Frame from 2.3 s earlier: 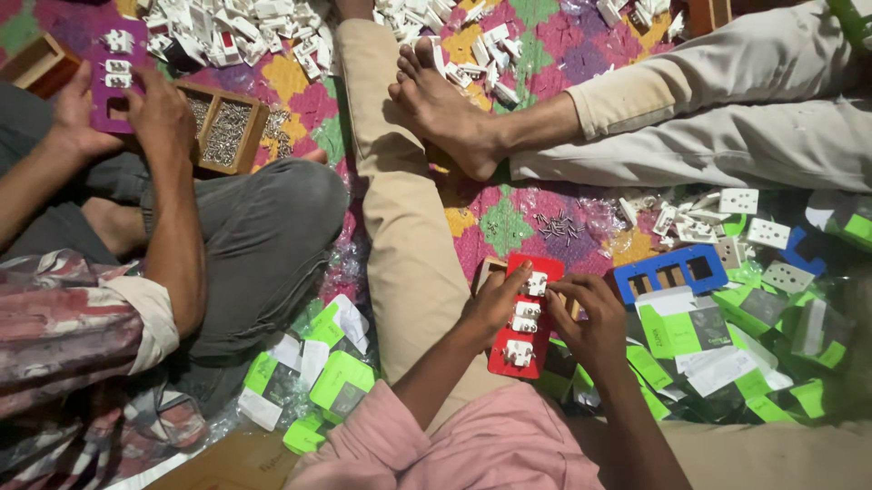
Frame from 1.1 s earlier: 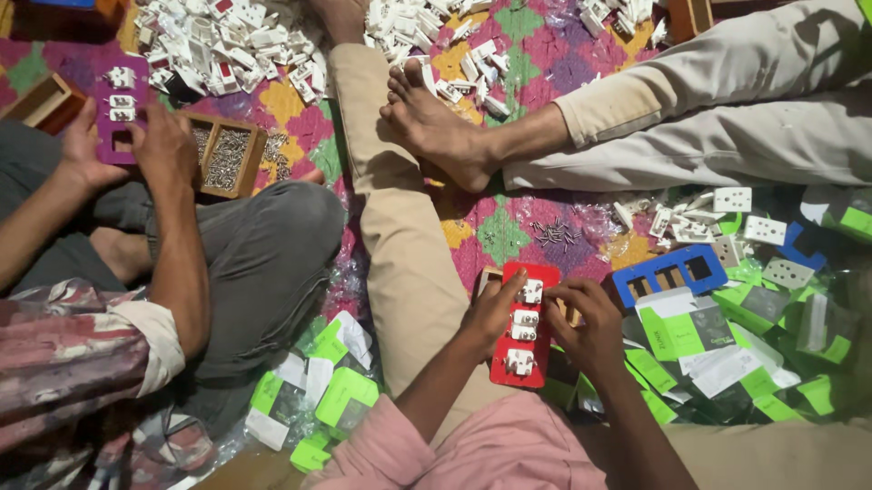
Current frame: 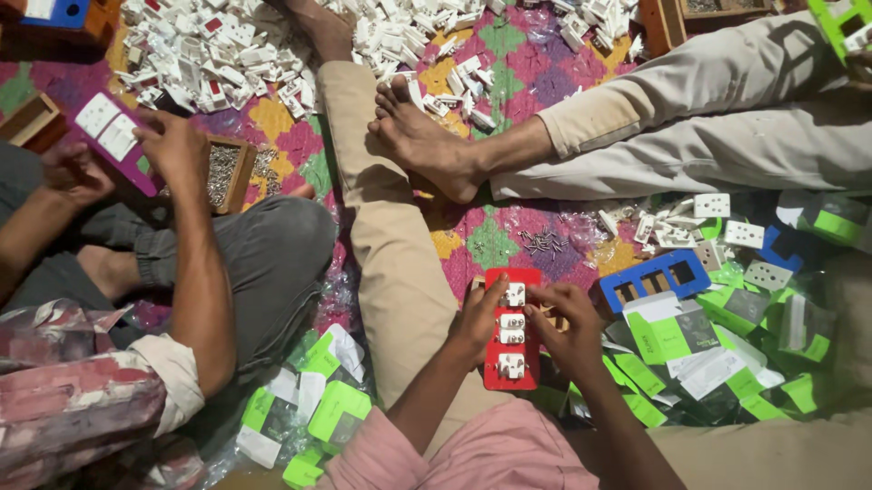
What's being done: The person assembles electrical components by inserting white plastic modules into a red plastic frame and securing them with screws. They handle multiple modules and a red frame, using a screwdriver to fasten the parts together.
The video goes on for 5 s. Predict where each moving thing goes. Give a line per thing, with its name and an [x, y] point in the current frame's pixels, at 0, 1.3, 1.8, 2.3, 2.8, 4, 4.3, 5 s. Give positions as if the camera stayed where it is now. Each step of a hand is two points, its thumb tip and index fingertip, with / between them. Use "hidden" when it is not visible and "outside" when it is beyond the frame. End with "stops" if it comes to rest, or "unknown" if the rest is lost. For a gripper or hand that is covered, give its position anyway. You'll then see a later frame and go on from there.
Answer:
left hand: [502, 277]/[525, 287] [496, 271]/[518, 278] [503, 267]/[511, 277] [497, 274]/[514, 282] [492, 277]/[513, 289] [490, 275]/[502, 289] [493, 280]/[504, 289] [490, 278]/[507, 281]
right hand: [529, 312]/[536, 293] [530, 310]/[533, 292] [532, 308]/[534, 292] [528, 315]/[528, 293] [523, 316]/[525, 296] [531, 319]/[525, 295] [530, 322]/[525, 306] [554, 305]/[550, 291]

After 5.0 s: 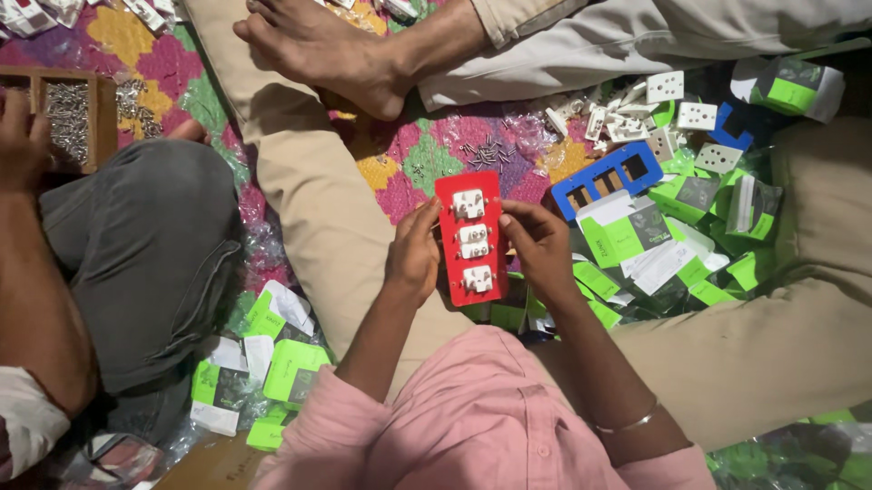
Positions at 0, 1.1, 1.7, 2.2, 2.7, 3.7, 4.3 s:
red plastic frame with white modules: [473, 238] [475, 270] [474, 266] stops
left hand: [430, 201]/[450, 200] [460, 225]/[478, 237] [471, 235]/[481, 238] [473, 237]/[483, 232] [472, 235]/[480, 233] [476, 229]/[476, 223] [474, 222]/[475, 227]
right hand: [502, 220]/[497, 205] [473, 248]/[482, 223] [482, 246]/[488, 223] [485, 249]/[482, 228] [483, 247]/[488, 224] [485, 238]/[484, 217] [482, 244]/[489, 221]

